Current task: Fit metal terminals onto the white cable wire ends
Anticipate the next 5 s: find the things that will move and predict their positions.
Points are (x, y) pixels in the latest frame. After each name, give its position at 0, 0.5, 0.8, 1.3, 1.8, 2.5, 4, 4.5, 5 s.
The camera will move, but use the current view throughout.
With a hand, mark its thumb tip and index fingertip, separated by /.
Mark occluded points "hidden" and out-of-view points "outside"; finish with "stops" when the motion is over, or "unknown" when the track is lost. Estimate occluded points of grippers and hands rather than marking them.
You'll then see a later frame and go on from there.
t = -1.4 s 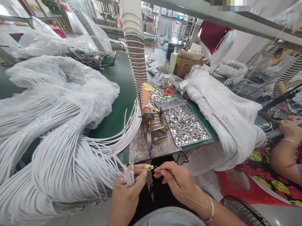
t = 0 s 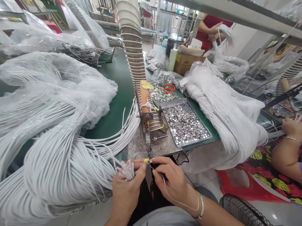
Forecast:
bunch of white cables: (127, 171) (127, 168) (127, 164) (125, 165) (135, 173) (134, 192) hidden hidden hidden
thin solder wire: (170, 195) (172, 192) (172, 190) (171, 187) (175, 187) (167, 205) (212, 156) (198, 131) (197, 173)
small metal terminal: (150, 161) (150, 160) (150, 157) (150, 158) (155, 166) hidden hidden hidden hidden
left hand: (144, 164)/(148, 167) (144, 162)/(144, 169) (145, 160)/(145, 166) (145, 160)/(144, 166) (146, 168)/(149, 170) (147, 190)/(138, 203) unknown
right hand: (156, 173)/(154, 175) (157, 169)/(155, 173) (156, 165)/(154, 168) (156, 165)/(154, 169) (160, 165)/(159, 170) (141, 189)/(139, 191) (194, 136)/(188, 139) (188, 125)/(188, 127) (173, 163)/(173, 163)

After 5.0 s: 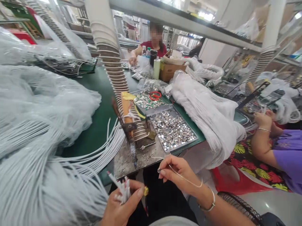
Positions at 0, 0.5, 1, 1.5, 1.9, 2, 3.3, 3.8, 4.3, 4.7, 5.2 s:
bunch of white cables: hidden (122, 200) (119, 203) (111, 196) (111, 189) (112, 187) (111, 188) (110, 186) (109, 196) (107, 203) (127, 206)
thin solder wire: (184, 178) (172, 202) (171, 202) (172, 208) (168, 205) (168, 204) (169, 206) (167, 199) (167, 200) (171, 202) (168, 209)
small metal terminal: (159, 171) (145, 193) (144, 193) (139, 179) (138, 172) (137, 171) (138, 173) (138, 169) (137, 172) (149, 181) hidden
right hand: (160, 172)/(162, 171) (147, 194)/(146, 194) (148, 193)/(146, 195) (152, 186)/(149, 191) (150, 182)/(147, 188) (149, 181)/(146, 188) (148, 183)/(146, 189) (147, 178)/(144, 183) (147, 181)/(147, 187) (154, 179)/(154, 184) (140, 196)/(138, 198)

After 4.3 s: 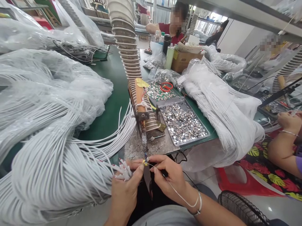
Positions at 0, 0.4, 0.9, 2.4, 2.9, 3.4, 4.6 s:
bunch of white cables: (120, 178) (119, 184) (137, 190) hidden hidden (132, 177) (122, 183)
thin solder wire: (176, 191) (178, 193) (176, 199) (182, 165) (187, 129) (198, 172) (185, 205)
small metal terminal: (147, 161) (157, 170) hidden hidden hidden hidden hidden
small metal terminal: hidden hidden hidden hidden hidden (168, 162) (149, 169)
right hand: (157, 170)/(156, 176) (162, 169)/(162, 174) (149, 183)/(147, 184) (169, 152)/(164, 151) (177, 118)/(176, 120) (169, 162)/(170, 162) (162, 177)/(157, 177)

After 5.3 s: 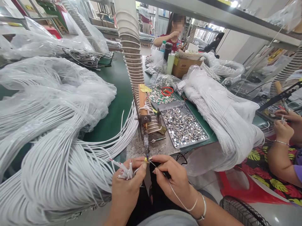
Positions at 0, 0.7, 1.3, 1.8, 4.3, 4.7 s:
bunch of white cables: (126, 172) (124, 173) (124, 168) (124, 168) hidden (140, 190)
thin solder wire: (176, 195) (174, 196) (174, 190) (174, 189) hidden (175, 203)

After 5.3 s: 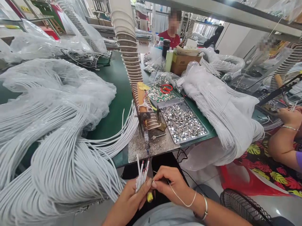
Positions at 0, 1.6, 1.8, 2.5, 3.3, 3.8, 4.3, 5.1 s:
bunch of white cables: (141, 178) hidden (131, 170) (133, 177) (128, 172) (127, 165) (126, 167) (126, 163)
thin solder wire: (179, 198) (191, 134) (201, 135) (180, 191) (179, 187) (172, 183) stops
small metal terminal: hidden hidden (182, 118) (153, 176) (151, 163) (149, 155) stops
right hand: (152, 185)/(153, 190) (179, 123)/(178, 125) (182, 121)/(181, 124) (155, 178)/(153, 178) (159, 169)/(157, 171) (156, 162)/(155, 168) (155, 162)/(154, 168) (154, 164)/(153, 169)

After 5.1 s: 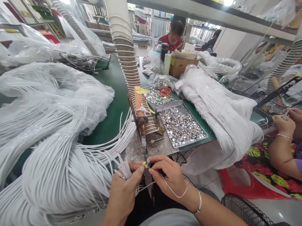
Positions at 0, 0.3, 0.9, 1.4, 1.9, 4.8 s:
bunch of white cables: (124, 169) (123, 167) (121, 167) (124, 172) (115, 188) (130, 178)
thin solder wire: (172, 190) (172, 186) (172, 186) (173, 188) (186, 191) (193, 169)
small metal terminal: (148, 163) (148, 159) (147, 159) (148, 165) (165, 177) hidden
left hand: (143, 165)/(140, 173) (143, 162)/(141, 169) (142, 163)/(140, 169) (143, 168)/(141, 173) (129, 183)/(136, 184) (146, 176)/(145, 181)
right hand: (153, 170)/(151, 175) (152, 166)/(151, 171) (151, 166)/(150, 171) (153, 169)/(154, 173) (168, 175)/(170, 181) (171, 153)/(166, 154)

